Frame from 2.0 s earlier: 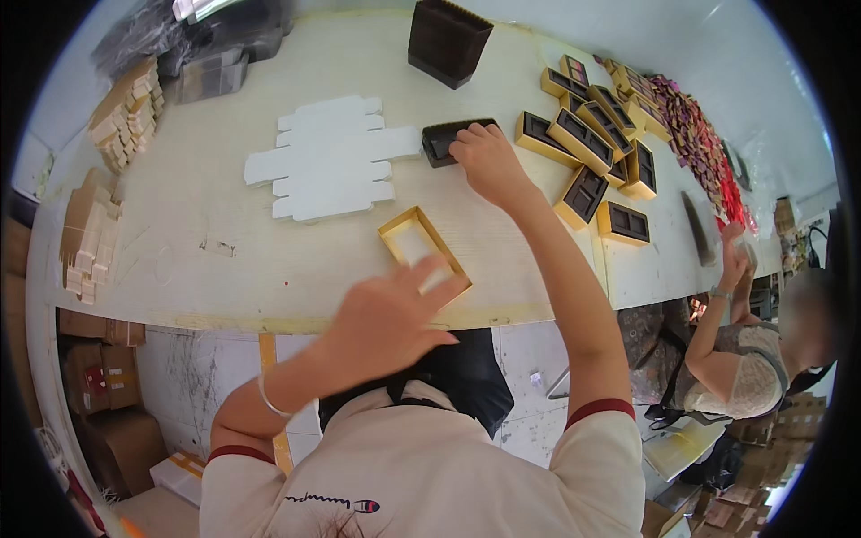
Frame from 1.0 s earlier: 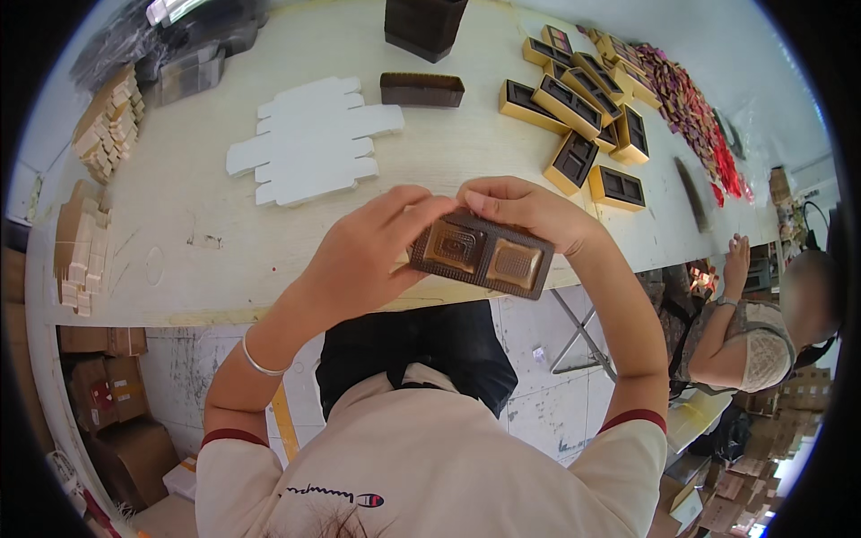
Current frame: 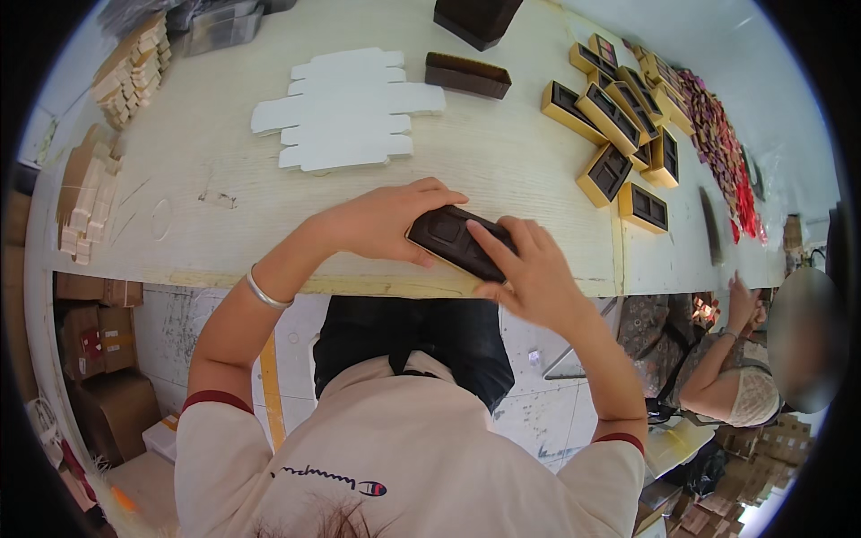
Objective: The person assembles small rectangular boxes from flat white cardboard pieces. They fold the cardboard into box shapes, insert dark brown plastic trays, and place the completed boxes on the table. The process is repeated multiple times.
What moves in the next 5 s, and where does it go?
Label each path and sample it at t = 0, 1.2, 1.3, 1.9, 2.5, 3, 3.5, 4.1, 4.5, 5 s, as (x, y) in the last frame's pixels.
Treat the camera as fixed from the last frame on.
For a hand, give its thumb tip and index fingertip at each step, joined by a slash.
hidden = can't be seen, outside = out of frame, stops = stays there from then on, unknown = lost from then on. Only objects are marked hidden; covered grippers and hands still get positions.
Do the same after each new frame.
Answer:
gold cardboard box: (464, 246) (446, 225) (447, 225) (580, 131) (589, 115) stops
dark brown plastic tray: (464, 242) (446, 224) (447, 224) (587, 127) (596, 112) stops
white and gold cardboard box blank: (347, 109) (347, 109) (347, 109) (351, 108) (464, 254) (461, 244) (465, 233) (455, 274) (462, 249) (459, 245)
left hand: (424, 258)/(468, 200) (432, 283)/(462, 216) (442, 286)/(460, 213) (342, 176)/(341, 141) (409, 317)/(425, 303) (442, 298)/(449, 283) (456, 243)/(447, 239) (437, 241)/(450, 232) (452, 218)/(472, 207) (450, 237)/(459, 231)
right hand: (478, 285)/(474, 225) (484, 286)/(464, 259) (478, 286)/(466, 251) (595, 185)/(612, 137) (464, 325)/(464, 311) (489, 306)/(490, 284) (495, 260)/(491, 251) (485, 341)/(486, 308) (476, 278)/(480, 260) (467, 279)/(474, 274)

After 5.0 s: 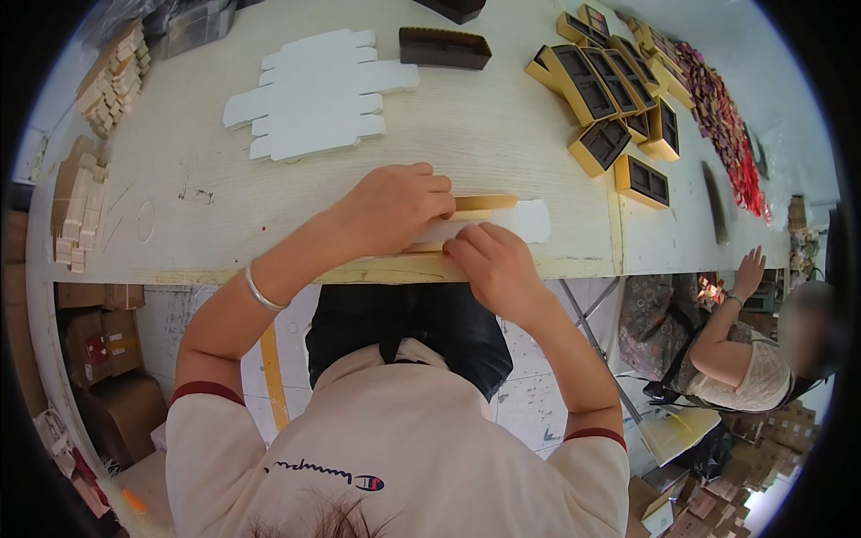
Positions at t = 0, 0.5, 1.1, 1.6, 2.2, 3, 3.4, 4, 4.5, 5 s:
white and gold cardboard box blank: (441, 226) (450, 228) (461, 222) (455, 214) (456, 208) (459, 222) (444, 222) (448, 215) stops
left hand: (431, 218)/(440, 211) (435, 259)/(432, 237) (427, 282)/(431, 259) (445, 272)/(438, 269) (443, 262)/(451, 229) (411, 287)/(407, 262) (416, 274)/(428, 252) (440, 271)/(440, 267) (444, 272)/(445, 264) (440, 248)/(449, 219)
right hand: (451, 262)/(458, 257) (501, 235)/(491, 208) (452, 279)/(466, 272) (477, 303)/(463, 270) (460, 272)/(463, 247) (491, 253)/(497, 245) (483, 276)/(472, 250) (456, 277)/(456, 264) (472, 295)/(462, 268) (455, 269)/(454, 250)

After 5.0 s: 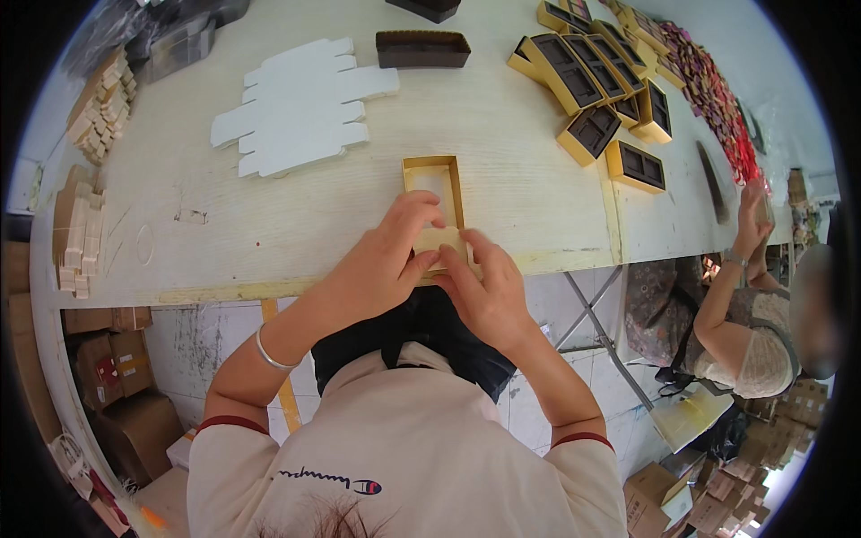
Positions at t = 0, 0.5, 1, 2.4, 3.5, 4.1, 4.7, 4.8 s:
white and gold cardboard box blank: (435, 215) (439, 211) (431, 226) (450, 235) (417, 212) (591, 56) (594, 66) (594, 66)
dark brown plastic tray: (422, 48) (422, 48) (422, 48) (449, 232) (416, 210) (597, 52) (598, 63) (598, 63)
white and gold cardboard box blank: (305, 106) (305, 106) (305, 106) (305, 106) (305, 106) (305, 106) (302, 98) (289, 98)
left hand: (433, 251)/(439, 221) (429, 284)/(425, 270) (414, 260)/(417, 192) (417, 273)/(416, 197) (422, 261)/(433, 188) (309, 178)/(301, 135) (284, 161)/(288, 143) (272, 151)/(277, 135)
right hand: (450, 271)/(447, 252) (471, 277)/(457, 272) (474, 80)/(465, 55) (475, 242)/(472, 191) (448, 274)/(441, 231) (607, 83)/(617, 56) (369, 168)/(356, 130) (350, 155)/(341, 124)

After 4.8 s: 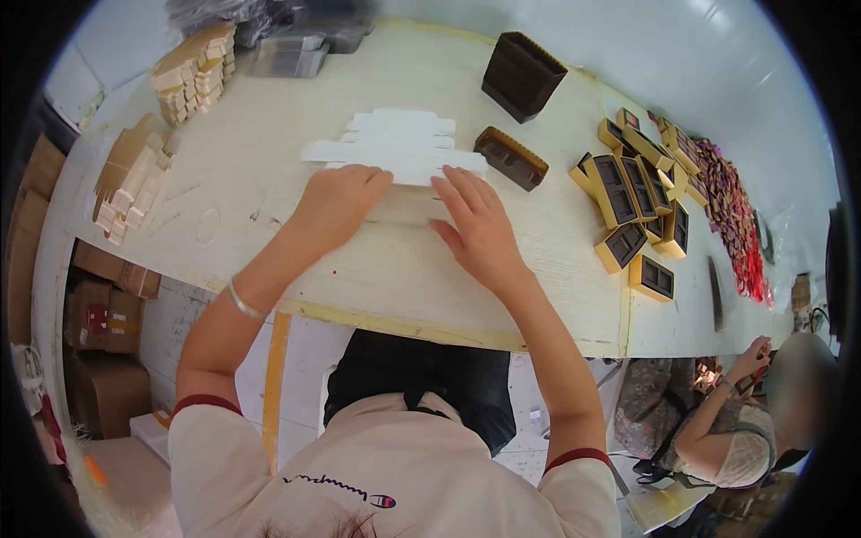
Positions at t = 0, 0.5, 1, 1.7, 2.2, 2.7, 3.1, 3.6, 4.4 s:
white and gold cardboard box blank: (396, 155) (460, 307) (462, 301) (469, 310) (475, 308) (481, 311) (480, 302) (485, 300) (486, 281)
left hand: (370, 196)/(379, 183) (452, 344)/(457, 331) (458, 329)/(460, 313) (457, 281)/(477, 258) (472, 282)/(495, 267) (469, 312)/(483, 299) (466, 335)/(458, 313) (450, 343)/(466, 321) (469, 334)/(478, 304)
right hand: (439, 224)/(441, 197) (497, 360)/(501, 346) (490, 333)/(490, 330) (506, 378)/(505, 355) (479, 336)/(482, 321) (475, 334)/(481, 331) (484, 344)/(478, 325) (477, 350)/(488, 341) (481, 332)/(485, 325)

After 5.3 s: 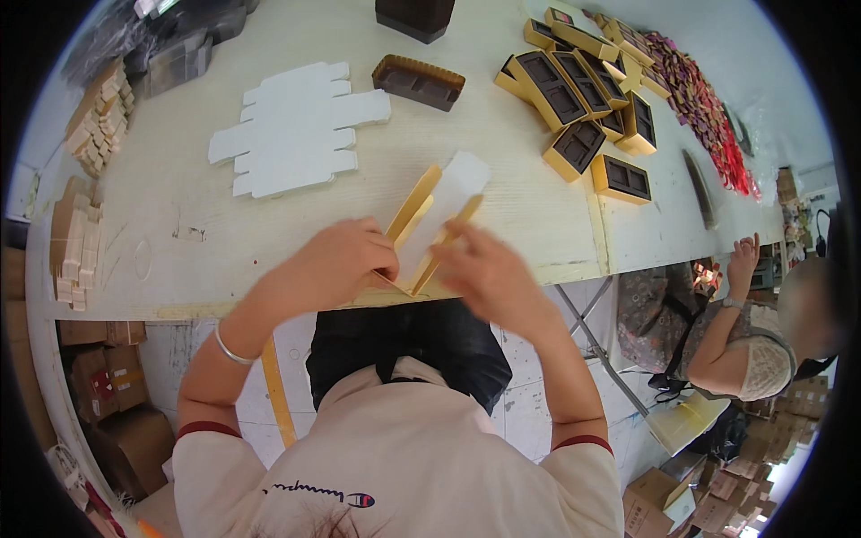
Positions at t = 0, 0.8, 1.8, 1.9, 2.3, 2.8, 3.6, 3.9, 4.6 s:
white and gold cardboard box blank: (425, 233) (422, 247) (419, 228) (417, 229) (408, 219) (407, 217) (405, 218) (403, 222) (416, 235)
left hand: (388, 285)/(387, 271) (399, 309)/(402, 285) (413, 281)/(417, 278) (410, 276)/(422, 257) (401, 256)/(409, 233) (405, 270)/(407, 255) (404, 257)/(410, 226) (394, 185)/(406, 170) (376, 210)/(374, 204)
right hand: (451, 273)/(441, 253) (440, 304)/(446, 286) (440, 300)/(430, 281) (437, 286)/(434, 276) (433, 269)/(431, 244) (429, 265)/(425, 245) (437, 268)/(425, 264) (449, 273)/(427, 271) (435, 106)/(440, 99)

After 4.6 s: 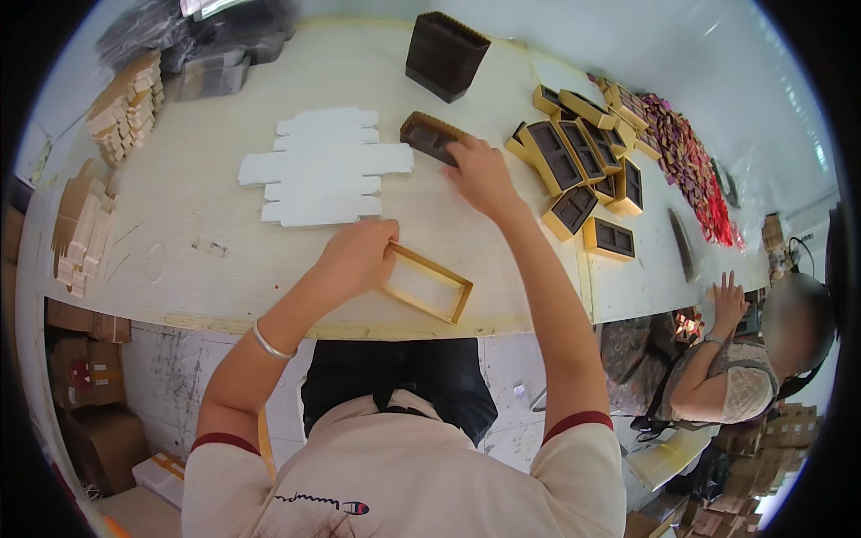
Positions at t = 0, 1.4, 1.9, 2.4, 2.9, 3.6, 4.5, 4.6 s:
white and gold cardboard box blank: (422, 280) (440, 276) (425, 289) (429, 274) (422, 285) hidden (529, 166) (529, 166)
dark brown plastic tray: (439, 140) (436, 276) (429, 284) (434, 272) (426, 282) hidden (532, 162) (532, 162)
white and gold cardboard box blank: (326, 165) (326, 165) (326, 165) (326, 165) (326, 165) (327, 169) (405, 254) (420, 277)
left hand: (389, 253)/(387, 248) (403, 309)/(417, 255) (402, 309)/(421, 251) (432, 311)/(447, 253) (407, 312)/(418, 244) (321, 230)/(323, 203) (363, 317)/(377, 305) (392, 347)/(406, 336)
right hand: (448, 163)/(453, 157) (446, 272)/(463, 252) (460, 310)/(445, 282) (452, 322)/(444, 283) (445, 328)/(439, 289) (459, 89)/(468, 61) (457, 308)/(453, 298) (470, 340)/(466, 334)

